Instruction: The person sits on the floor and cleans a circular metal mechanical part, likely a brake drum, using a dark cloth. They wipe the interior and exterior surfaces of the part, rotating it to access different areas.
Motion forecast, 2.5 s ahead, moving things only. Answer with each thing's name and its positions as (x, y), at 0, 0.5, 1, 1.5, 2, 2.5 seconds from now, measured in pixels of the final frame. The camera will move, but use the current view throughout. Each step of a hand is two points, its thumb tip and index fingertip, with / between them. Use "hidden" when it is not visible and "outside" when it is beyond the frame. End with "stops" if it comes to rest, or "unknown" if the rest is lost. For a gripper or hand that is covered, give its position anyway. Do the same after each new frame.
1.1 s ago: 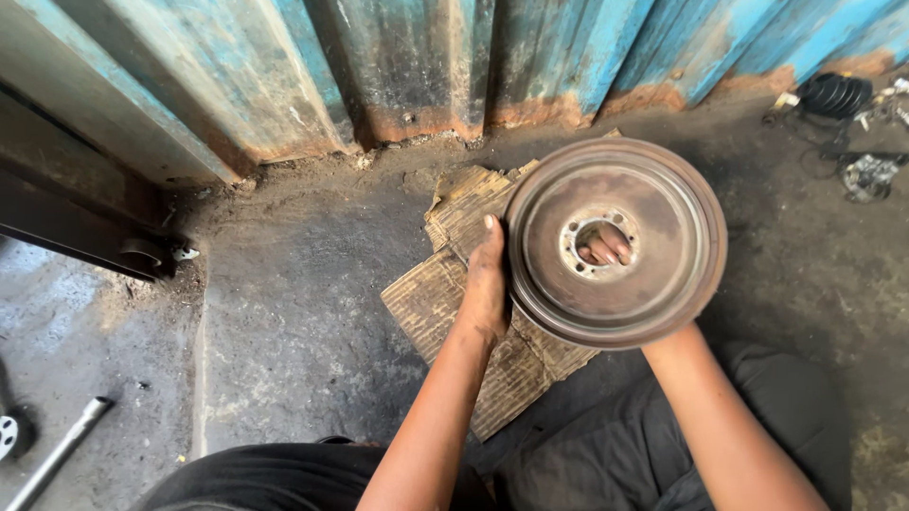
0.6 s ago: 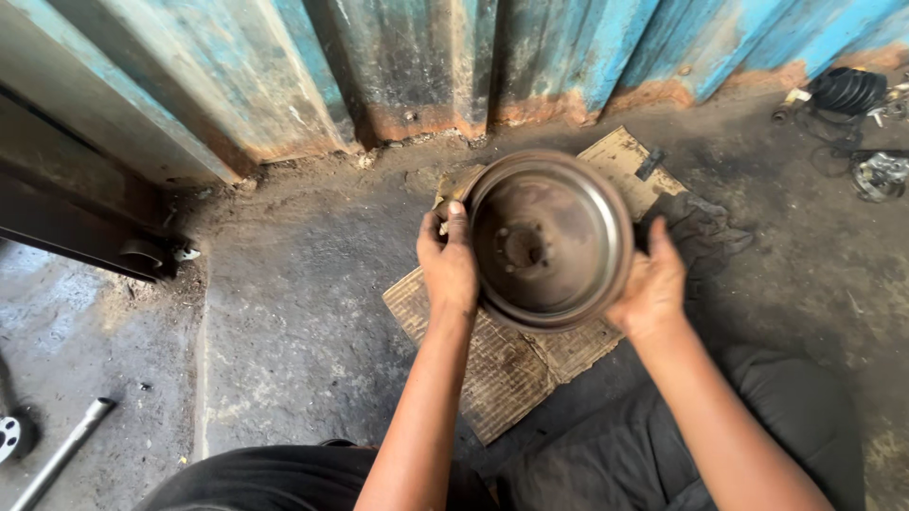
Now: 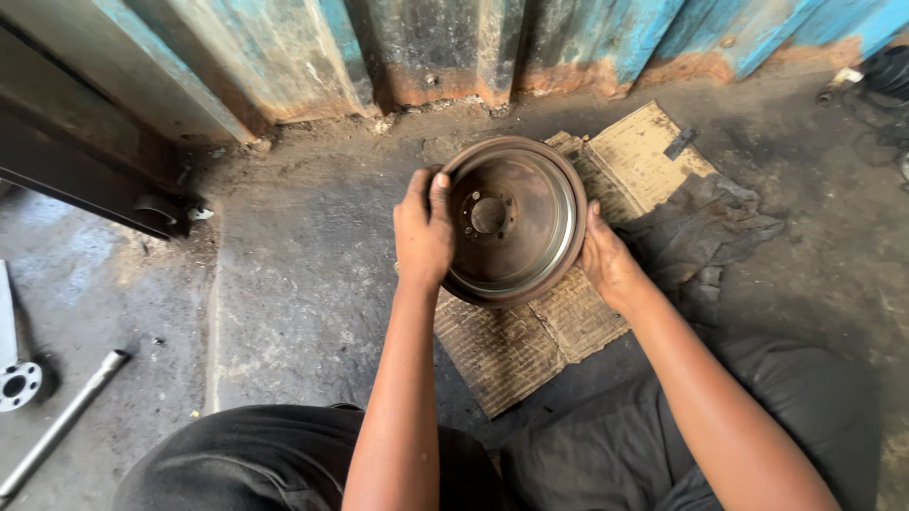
round metal brake drum: (507, 223) (505, 236) (495, 238) (504, 235) (510, 228) (497, 235)
dark grey cloth: (702, 238) (684, 229) (549, 216) (569, 222) (475, 314) (513, 241)
left hand: (440, 171)/(441, 168) (467, 178)/(457, 170) (470, 185)/(460, 174) (482, 184)/(470, 174) (481, 177)/(469, 170) (482, 180)/(470, 182)
right hand: (591, 203)/(564, 201) (643, 245)/(645, 236) (517, 252)/(510, 241) (513, 242)/(526, 225) (457, 279)/(468, 254) (540, 241)/(540, 232)

